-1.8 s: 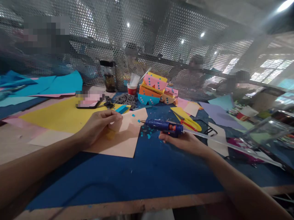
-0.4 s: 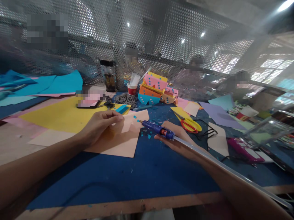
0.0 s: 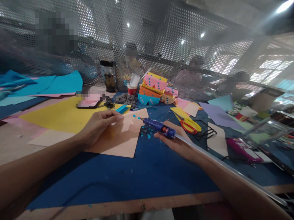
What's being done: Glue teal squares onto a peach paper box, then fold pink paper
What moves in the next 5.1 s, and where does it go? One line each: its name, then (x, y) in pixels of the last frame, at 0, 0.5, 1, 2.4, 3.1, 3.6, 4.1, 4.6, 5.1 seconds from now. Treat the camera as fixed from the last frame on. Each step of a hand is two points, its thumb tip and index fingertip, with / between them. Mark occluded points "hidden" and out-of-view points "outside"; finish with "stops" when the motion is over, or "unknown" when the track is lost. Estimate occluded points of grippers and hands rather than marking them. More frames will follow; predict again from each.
blue hot glue gun: (160, 128) (158, 125) (157, 126) stops
right hand: (156, 135)/(162, 136) (151, 132)/(156, 134) (149, 131)/(152, 136) stops

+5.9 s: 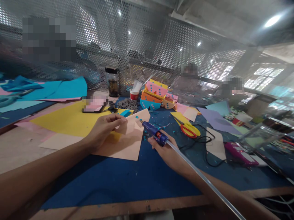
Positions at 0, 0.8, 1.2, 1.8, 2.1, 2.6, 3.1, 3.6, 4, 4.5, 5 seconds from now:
blue hot glue gun: (157, 133) (157, 133) (157, 133) (158, 131) (158, 131) (157, 132) (165, 129) (175, 130) (172, 138) (178, 141) (185, 144)
peach paper box with teal squares: (135, 120) (135, 120) (135, 120) (135, 120) (135, 120) (135, 119) (134, 119) (135, 119) (137, 121) (141, 127) (142, 130)
left hand: (128, 119)/(125, 122) (128, 119)/(125, 122) (128, 120)/(125, 123) (128, 120)/(125, 122) (127, 119)/(124, 122) (127, 119)/(124, 122) (126, 119)/(124, 122) (126, 120)/(124, 122) (129, 122)/(126, 124) (132, 125)/(129, 128) (133, 127)/(130, 130)
right hand: (150, 139)/(154, 141) (150, 139)/(153, 141) (150, 139)/(153, 140) (151, 138)/(155, 141) (152, 138)/(155, 141) (151, 139)/(155, 140) (157, 133)/(159, 136) (177, 138)/(178, 131) (179, 140)/(178, 130) (153, 126)/(150, 111) (152, 131)/(149, 124)

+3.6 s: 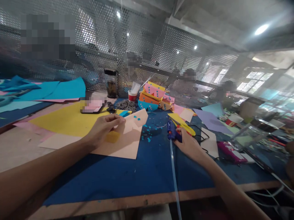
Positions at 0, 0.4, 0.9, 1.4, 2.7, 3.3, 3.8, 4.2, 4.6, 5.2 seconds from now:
blue hot glue gun: (172, 130) (169, 137) (174, 140) (180, 143) stops
peach paper box with teal squares: (133, 120) (135, 121) (139, 127) (140, 130) (139, 126) (139, 126) (136, 125) (137, 128) (138, 131) (139, 133)
left hand: (125, 121)/(123, 122) (127, 122)/(125, 124) (130, 125)/(128, 128) (132, 127)/(129, 130) (130, 125)/(127, 128) (130, 125)/(129, 126) (132, 125)/(129, 129) (133, 128)/(130, 131) (134, 130)/(131, 133) (134, 131)/(132, 134)
right hand: (173, 138)/(174, 131) (175, 139)/(175, 130) (151, 126)/(148, 112) (149, 130)/(147, 124) (142, 130)/(142, 127) (146, 127)/(146, 127) (146, 126)/(146, 126) (143, 130)/(140, 121) (141, 134)/(142, 126) (144, 136)/(140, 127)

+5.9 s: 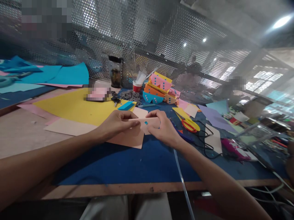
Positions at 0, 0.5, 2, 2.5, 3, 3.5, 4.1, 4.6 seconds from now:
blue hot glue gun: (185, 137) (185, 137) (175, 132) (185, 122) (159, 134) stops
peach paper box with teal squares: (145, 123) (145, 123) (141, 119) stops
left hand: (142, 122)/(138, 124) (142, 122)/(138, 125) (138, 116)/(133, 120) (138, 115)/(133, 120) (137, 116)/(132, 120) stops
right hand: (150, 127)/(148, 119) (149, 126)/(148, 119) (182, 138)/(177, 127) (178, 128)/(178, 124) (156, 141)/(159, 136) stops

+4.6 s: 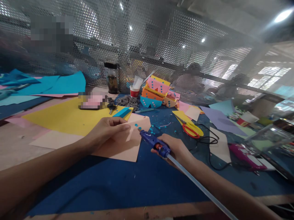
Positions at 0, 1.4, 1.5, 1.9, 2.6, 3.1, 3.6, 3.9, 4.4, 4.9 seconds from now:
blue hot glue gun: (155, 144) (154, 144) (155, 144) (160, 137) (157, 140) stops
right hand: (155, 153)/(154, 145) (153, 153)/(153, 146) (154, 152)/(154, 145) (155, 146)/(159, 144) (154, 149)/(157, 144) (155, 149)/(159, 147) (154, 148)/(160, 147) stops

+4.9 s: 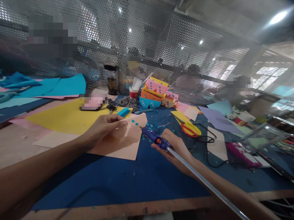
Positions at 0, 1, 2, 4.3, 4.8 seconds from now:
blue hot glue gun: (156, 139) (156, 140) (159, 135) (170, 133) (171, 132)
right hand: (153, 145)/(160, 147) (153, 146)/(160, 147) (156, 143)/(159, 144) (168, 143)/(171, 140) (168, 141)/(169, 137)

